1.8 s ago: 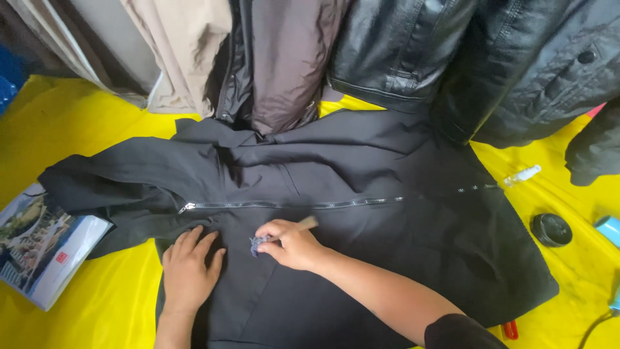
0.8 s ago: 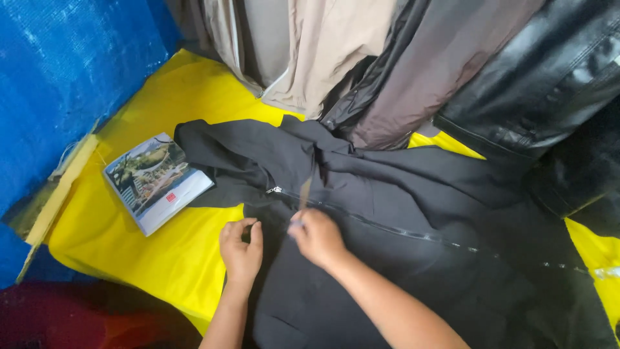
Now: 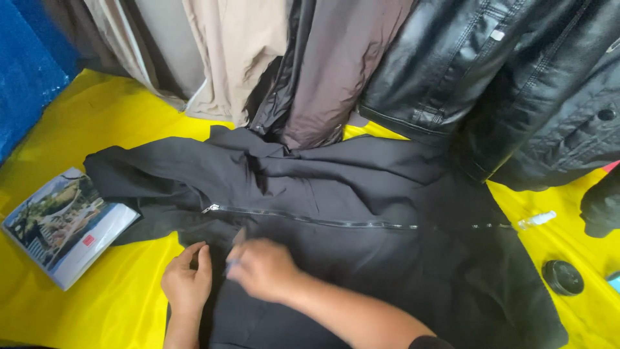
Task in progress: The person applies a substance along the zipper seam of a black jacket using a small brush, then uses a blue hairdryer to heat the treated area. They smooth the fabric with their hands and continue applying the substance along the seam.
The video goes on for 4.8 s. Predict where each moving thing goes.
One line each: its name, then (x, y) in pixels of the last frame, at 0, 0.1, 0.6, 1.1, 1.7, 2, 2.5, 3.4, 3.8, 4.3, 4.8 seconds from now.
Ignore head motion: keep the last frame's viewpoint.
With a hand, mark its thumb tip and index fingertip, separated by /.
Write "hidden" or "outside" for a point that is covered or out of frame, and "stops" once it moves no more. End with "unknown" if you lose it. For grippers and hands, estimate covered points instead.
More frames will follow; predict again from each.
small wooden-handled brush with blue-gray wad tip: (235, 249) (224, 284) (213, 280) (211, 260) (251, 244) (228, 256) (223, 261) (208, 249) (189, 260) (185, 265) (173, 309)
left hand: (205, 249)/(203, 244) (206, 249)/(203, 245) (205, 270)/(205, 253) (186, 270)/(197, 250) (190, 267)/(194, 248) (194, 264)/(188, 248) (193, 267)/(183, 248) (185, 276)/(188, 261) (182, 273)/(187, 259) (177, 272)/(186, 258) (178, 269)/(187, 256)
right hand: (233, 266)/(234, 258) (225, 288)/(225, 278) (209, 284)/(211, 272) (205, 268)/(206, 259) (235, 248)/(235, 242) (224, 262)/(226, 256) (216, 272)/(218, 261) (204, 270)/(206, 261) (184, 295)/(186, 291) (180, 302)/(179, 294) (172, 326)/(172, 321)

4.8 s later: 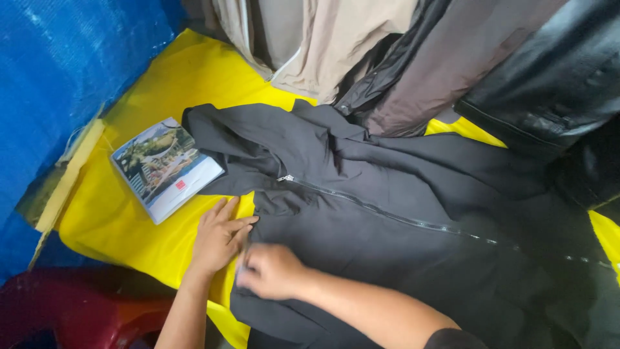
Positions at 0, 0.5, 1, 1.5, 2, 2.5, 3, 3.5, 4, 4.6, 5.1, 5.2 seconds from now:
small wooden-handled brush with blue-gray wad tip: (243, 260) (247, 260) (260, 217) (263, 220) (267, 221) (267, 224) (260, 233) (261, 238) (267, 234) (261, 263) (266, 257) (282, 230)
right hand: (242, 275)/(241, 271) (242, 287)/(243, 281) (247, 247)/(251, 239) (253, 240)/(256, 234) (255, 244)/(256, 238) (252, 248)/(254, 240) (252, 241)/(255, 234) (253, 243)/(258, 236) (254, 241)/(261, 236) (253, 263)/(260, 252) (261, 260)/(263, 251) (261, 246)/(265, 242)

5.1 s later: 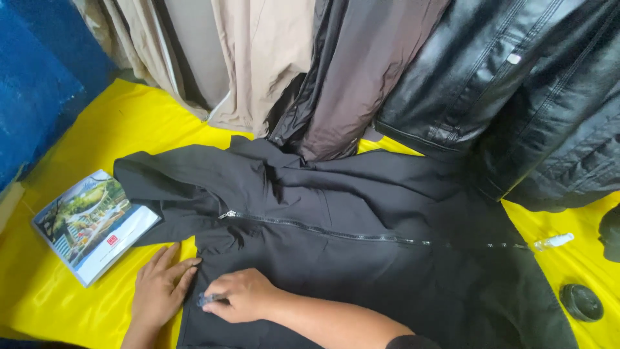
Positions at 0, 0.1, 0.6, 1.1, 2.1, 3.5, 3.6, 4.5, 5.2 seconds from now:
small wooden-handled brush with blue-gray wad tip: (211, 299) (227, 268) (223, 262) (210, 251) (216, 285) (230, 247) (226, 260) (288, 271) (351, 243)
left hand: (194, 269)/(199, 257) (193, 268)/(200, 256) (195, 268)/(200, 257) (192, 265)/(199, 256) (193, 268)/(201, 256) (190, 267)/(202, 261) (190, 268)/(201, 262) (253, 271)/(262, 251) (283, 270)/(267, 247)
right hand: (205, 303)/(208, 293) (204, 288)/(210, 282) (204, 287)/(206, 286) (192, 282)/(199, 280) (189, 313)/(191, 316) (202, 269)/(205, 272) (205, 268)/(210, 266) (269, 287)/(274, 284) (314, 251)/(318, 249)

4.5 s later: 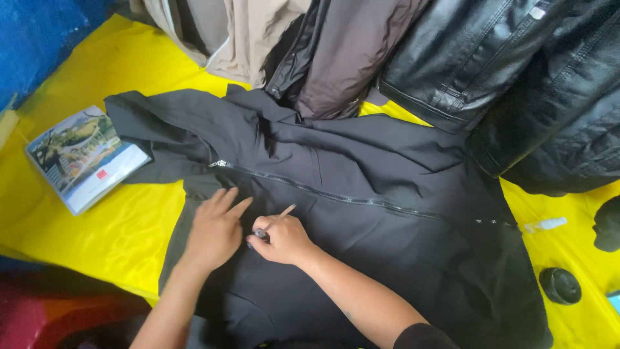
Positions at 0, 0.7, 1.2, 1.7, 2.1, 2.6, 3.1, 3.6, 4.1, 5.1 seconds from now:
small wooden-handled brush with blue-gray wad tip: (272, 224) (338, 206) (338, 211) (308, 172) (299, 182) (314, 188) (281, 181) (296, 189) (314, 201) (319, 193)
left hand: (238, 221)/(249, 203) (267, 223)/(255, 200) (273, 231)/(259, 204) (286, 213)/(275, 191) (285, 213)/(274, 190) (289, 212)/(277, 190) (283, 216)/(274, 190) (286, 212)/(275, 190) (287, 211)/(271, 187) (284, 215)/(269, 189)
right hand: (252, 237)/(258, 235) (302, 210)/(306, 208) (304, 203)/(309, 196) (288, 195)/(292, 185) (287, 194)/(290, 186) (301, 200)/(303, 192) (276, 194)/(281, 188) (287, 201)/(292, 197) (296, 209)/(302, 204) (298, 200)/(302, 195)

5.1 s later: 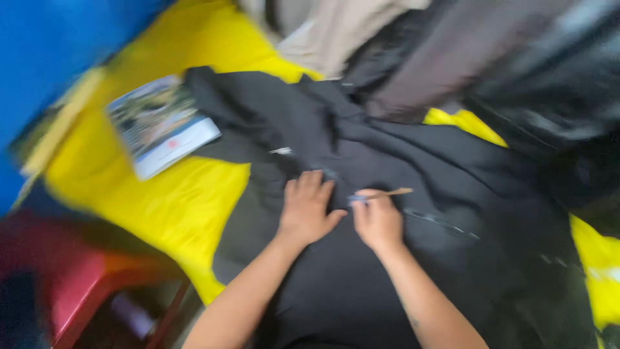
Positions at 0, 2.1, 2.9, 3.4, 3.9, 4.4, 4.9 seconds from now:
small wooden-handled brush with blue-gray wad tip: (378, 196) (336, 196) (370, 199) (385, 198) (363, 227) (358, 224) (364, 232)
left hand: (343, 213)/(330, 184) (291, 237)/(279, 205) (250, 252)/(240, 233) (254, 249)/(242, 229) (283, 199)/(266, 175) (283, 191)/(258, 173) (257, 202)/(241, 176)
right hand: (355, 200)/(359, 194) (332, 218)/(328, 207) (348, 209)/(347, 206) (343, 207)/(342, 205) (332, 226)/(336, 219) stops

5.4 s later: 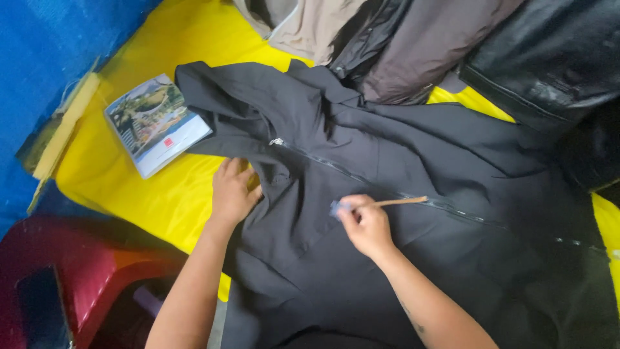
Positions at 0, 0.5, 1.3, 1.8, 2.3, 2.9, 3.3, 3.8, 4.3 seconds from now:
small wooden-handled brush with blue-gray wad tip: (377, 204) (345, 222) (334, 222) (364, 212) (320, 250) (361, 205) (409, 187) (398, 198) (386, 200)
left hand: (267, 184)/(259, 170) (271, 180)/(262, 166) (270, 182)/(260, 165) (263, 190)/(260, 163) (260, 193)/(258, 168) (262, 193)/(260, 176) (255, 179)/(258, 174) (246, 174)/(249, 171) (236, 173)/(239, 170)
right hand: (339, 210)/(341, 204) (319, 233)/(315, 233) (317, 221)/(317, 218) (334, 213)/(335, 210) (303, 272)/(307, 266) (325, 222)/(324, 219) (366, 195)/(366, 190) (364, 199)/(367, 194) (370, 200)/(373, 197)

